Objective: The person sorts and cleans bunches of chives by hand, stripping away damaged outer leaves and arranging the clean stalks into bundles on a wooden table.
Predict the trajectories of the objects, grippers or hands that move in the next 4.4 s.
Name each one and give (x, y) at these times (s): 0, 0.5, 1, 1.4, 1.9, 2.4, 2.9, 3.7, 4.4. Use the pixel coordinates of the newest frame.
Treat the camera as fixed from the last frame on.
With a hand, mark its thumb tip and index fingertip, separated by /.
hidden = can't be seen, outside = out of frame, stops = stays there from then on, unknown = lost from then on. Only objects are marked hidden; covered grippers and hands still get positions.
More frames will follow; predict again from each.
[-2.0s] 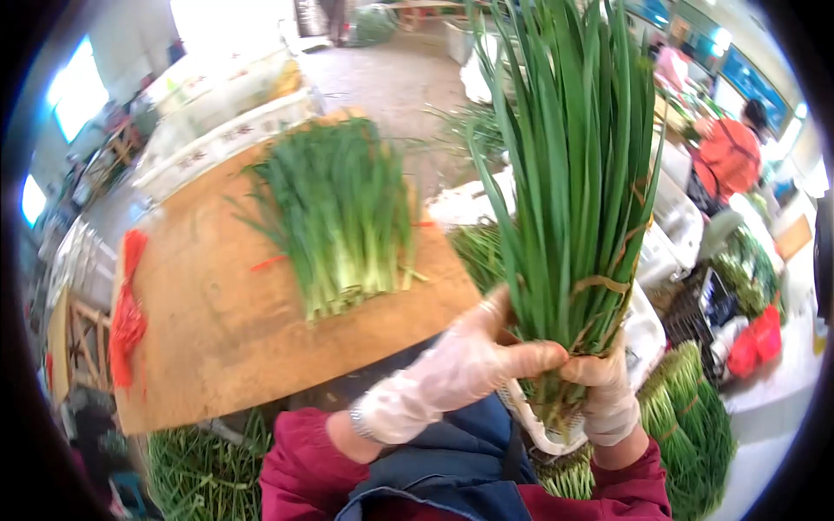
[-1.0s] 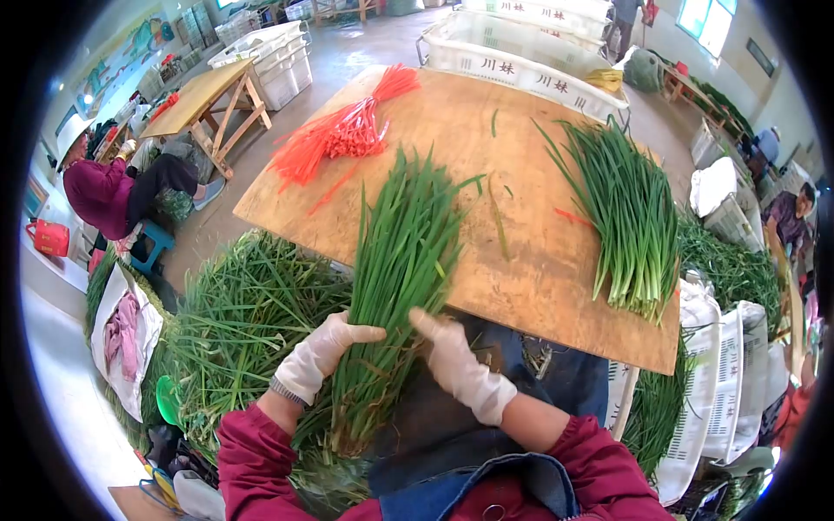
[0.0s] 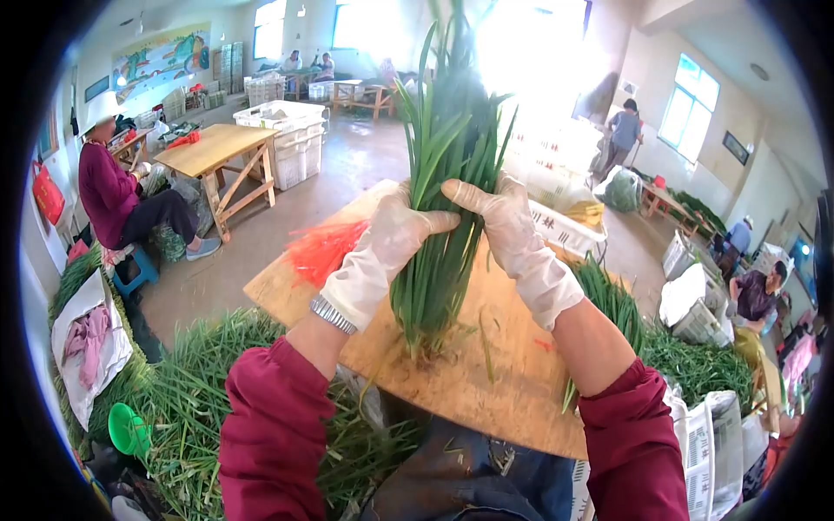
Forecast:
large bunch of chives: (446, 208) (457, 198) (503, 220) (454, 242) (495, 234) (516, 254) (530, 276) (558, 281) (516, 292)
left hand: (456, 219)/(452, 192) (470, 219)/(470, 192) (276, 413)/(256, 378) (273, 429)/(247, 395) (269, 436)/(246, 406) (307, 415)/(296, 394) (400, 327)/(378, 307) (317, 434)/(320, 419) (372, 459)/(370, 453)
right hand: (448, 185)/(453, 165) (424, 145)/(431, 139) (525, 91)/(519, 109) (482, 122)/(489, 127) (503, 130)/(512, 123) (547, 152)/(541, 157) (572, 195)/(567, 186) (608, 188)/(598, 179) (566, 170)/(565, 177)

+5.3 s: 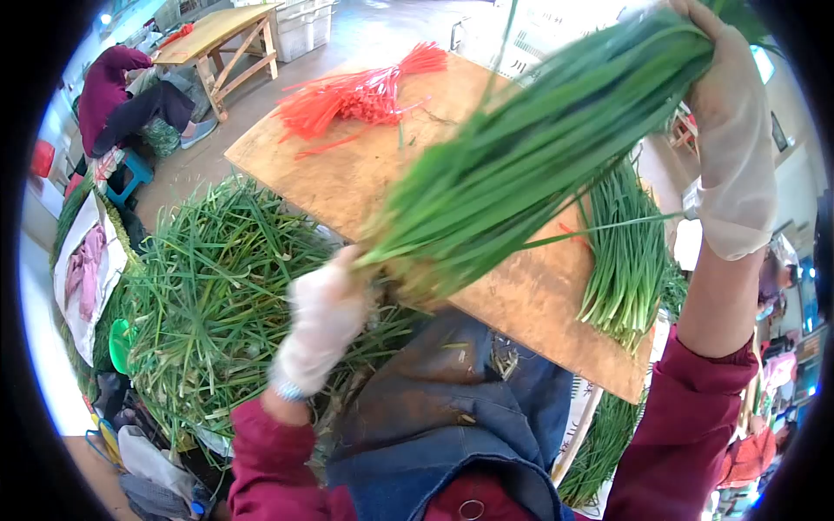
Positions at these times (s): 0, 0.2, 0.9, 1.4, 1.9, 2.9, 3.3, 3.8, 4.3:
large bunch of chives: (547, 150) (413, 212) (495, 240) (495, 238) (490, 243) (493, 247) (499, 248) (489, 251) (480, 254)
left hand: (356, 269)/(362, 249) (233, 326)/(234, 321) (395, 310)/(389, 300) (411, 309)/(411, 292) (260, 346)/(274, 351) (229, 331)/(234, 322) (390, 283)/(402, 267) (139, 248)/(139, 229) (421, 311)/(396, 315)
right hand: (640, 0)/(629, 8) (564, 91)/(554, 93) (601, 174)/(592, 176) (608, 171)/(602, 176) (604, 174)/(599, 177) (608, 177)/(601, 180) (610, 180)/(604, 184) (603, 186)/(595, 189) (592, 197)/(584, 199)

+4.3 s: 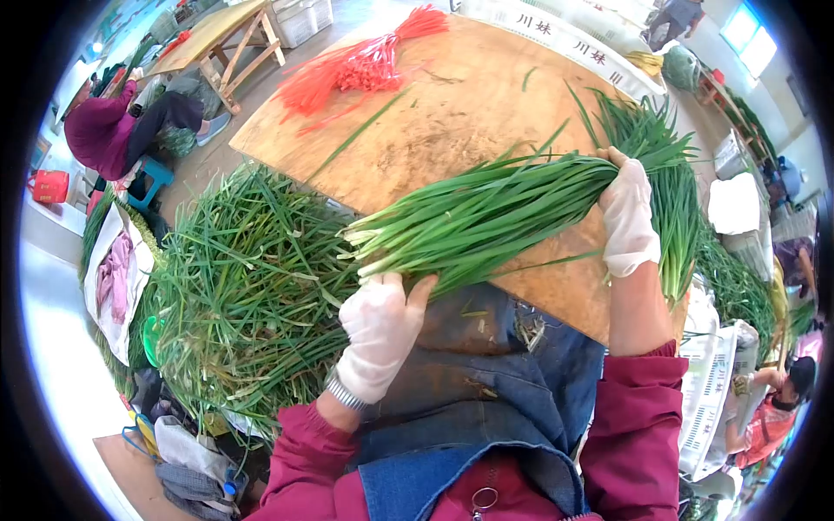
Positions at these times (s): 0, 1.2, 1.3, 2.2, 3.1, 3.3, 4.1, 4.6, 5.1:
large bunch of chives: (495, 215) (500, 212) (489, 218) (485, 220) (473, 231) (472, 231) (473, 234) (480, 232) (475, 218)
left hand: (426, 279)/(401, 284) (419, 235)/(440, 242) (213, 324)/(268, 353) (443, 270)/(423, 273) (414, 342)/(403, 311) (432, 339)/(413, 313) (334, 341)/(329, 330) (387, 299)/(390, 288) (185, 353)/(194, 349)
right hand: (613, 147)/(604, 149) (617, 143)/(609, 148) (614, 142)/(607, 147) (602, 158)/(598, 163) (595, 171)/(591, 174) (596, 170)/(593, 174) (599, 168)/(593, 171) (608, 161)/(600, 164) (596, 161)/(588, 163)

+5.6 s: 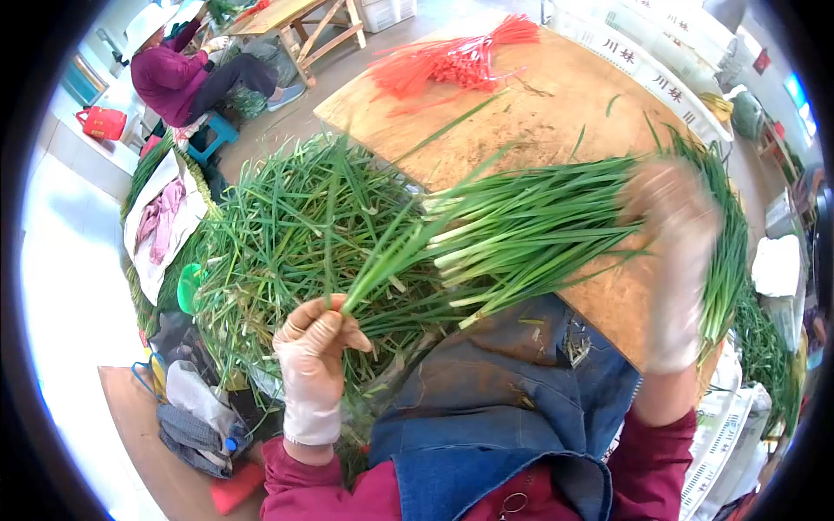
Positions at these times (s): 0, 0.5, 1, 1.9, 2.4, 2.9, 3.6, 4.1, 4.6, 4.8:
small handful of chive stalks: (407, 245) (496, 267) (511, 279) (655, 292) (601, 312) (583, 301) (597, 300) (599, 304) (607, 306) (609, 305)
left hand: (330, 314)/(335, 299) (407, 344)/(417, 337) (416, 338)/(419, 335) (428, 337)/(434, 332) (486, 326)/(487, 310) (494, 346)/(496, 344) (460, 318)/(459, 304) (522, 349)/(519, 345) (470, 346)/(476, 347) (328, 321)/(336, 330)
right hand: (646, 179)/(642, 181) (432, 323)/(425, 312) (457, 312)/(450, 304) (604, 310)/(605, 289) (566, 345)/(553, 331) (531, 322)/(531, 313) (570, 333)/(549, 318) (548, 332)/(542, 334) (556, 330)/(554, 333) (573, 328)/(567, 328)

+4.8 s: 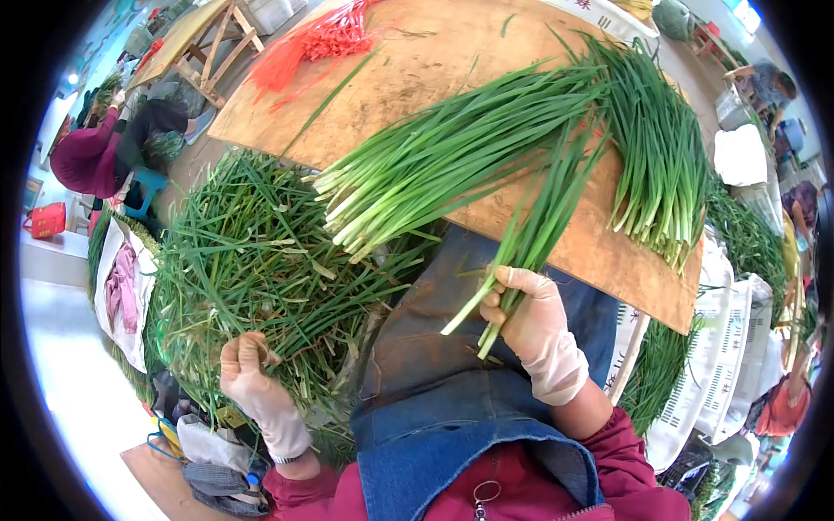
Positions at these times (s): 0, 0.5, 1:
small handful of chive stalks: (541, 232) (533, 225) (517, 224)
left hand: (251, 333)/(261, 340) (389, 258)/(377, 239) (424, 281)/(432, 285)
right hand: (504, 269)/(497, 271) (496, 260)/(480, 259) (454, 260)/(457, 257)

